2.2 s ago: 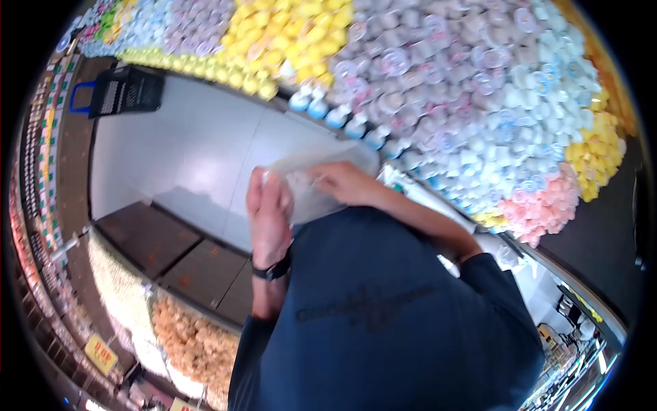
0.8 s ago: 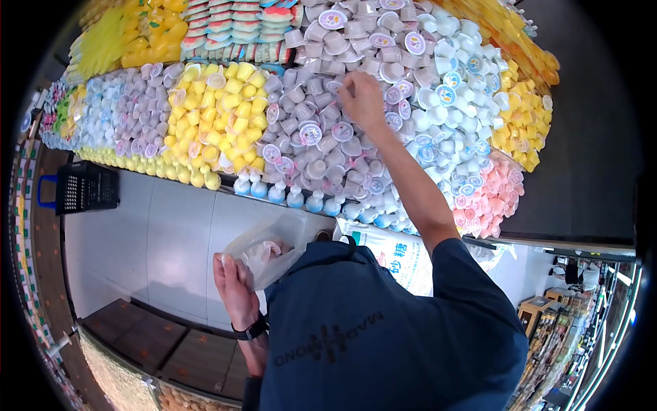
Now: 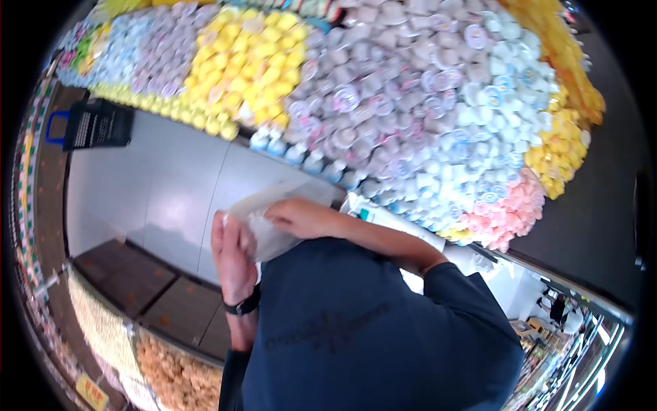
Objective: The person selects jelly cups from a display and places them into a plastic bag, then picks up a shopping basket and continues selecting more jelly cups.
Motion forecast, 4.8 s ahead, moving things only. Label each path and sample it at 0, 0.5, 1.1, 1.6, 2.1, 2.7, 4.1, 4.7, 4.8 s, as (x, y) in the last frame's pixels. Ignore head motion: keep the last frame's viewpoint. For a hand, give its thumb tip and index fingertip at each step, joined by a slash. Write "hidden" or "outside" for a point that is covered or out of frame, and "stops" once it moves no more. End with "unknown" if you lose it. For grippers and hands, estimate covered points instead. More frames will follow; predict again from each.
clear plastic bag: (275, 218) (271, 213) (270, 214) (243, 215) (211, 210) (197, 190) (155, 161) (147, 162) (153, 163)
purple jelly cup: hidden hidden (379, 78) (248, 218) hidden hidden hidden hidden hidden
purple jelly cup: hidden hidden hidden hidden hidden hidden (276, 28) (170, 170) hidden
left hand: (230, 216)/(236, 224) (225, 212)/(232, 223) (227, 212)/(233, 220) (212, 215)/(217, 225) (176, 210)/(182, 217) (148, 205)/(151, 212) (124, 163)/(126, 161) (124, 166)/(125, 168) (126, 168)/(129, 166)
right hand: (277, 223)/(269, 217) (379, 97)/(382, 85) (377, 84)/(379, 68) (258, 223)/(247, 211) (254, 218)/(244, 207) (249, 151)/(243, 141) (278, 28)/(285, 18) (175, 163)/(173, 158) (182, 163)/(182, 160)

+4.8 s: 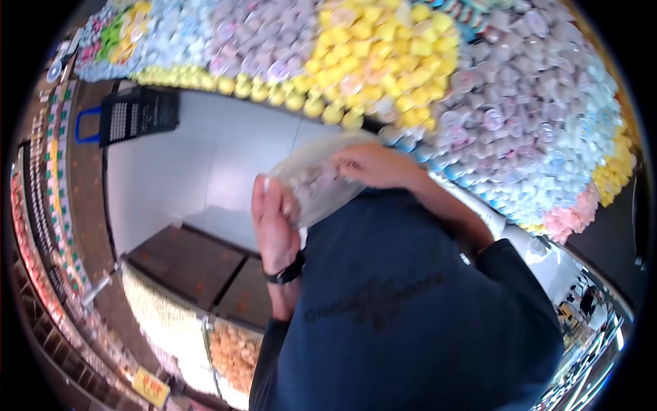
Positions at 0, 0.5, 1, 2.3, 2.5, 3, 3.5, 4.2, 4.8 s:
clear plastic bag: (318, 177) (321, 178) (333, 172) (330, 172) (322, 172) (308, 174) (310, 174) (303, 181) (298, 184)
red, white and blue jelly pack: hidden hidden hidden hidden hidden (314, 175) (309, 179) (306, 193) (299, 190)
left hand: (272, 183)/(274, 178) (265, 182)/(268, 196) (272, 177)/(276, 192) (271, 184)/(279, 191) (270, 183)/(276, 192) (270, 182)/(277, 188) (263, 187)/(267, 191) (254, 197)/(262, 204) (253, 198)/(259, 202)
right hand: (340, 171)/(332, 165) (408, 116)/(400, 99) (539, 39)/(541, 30) unknown

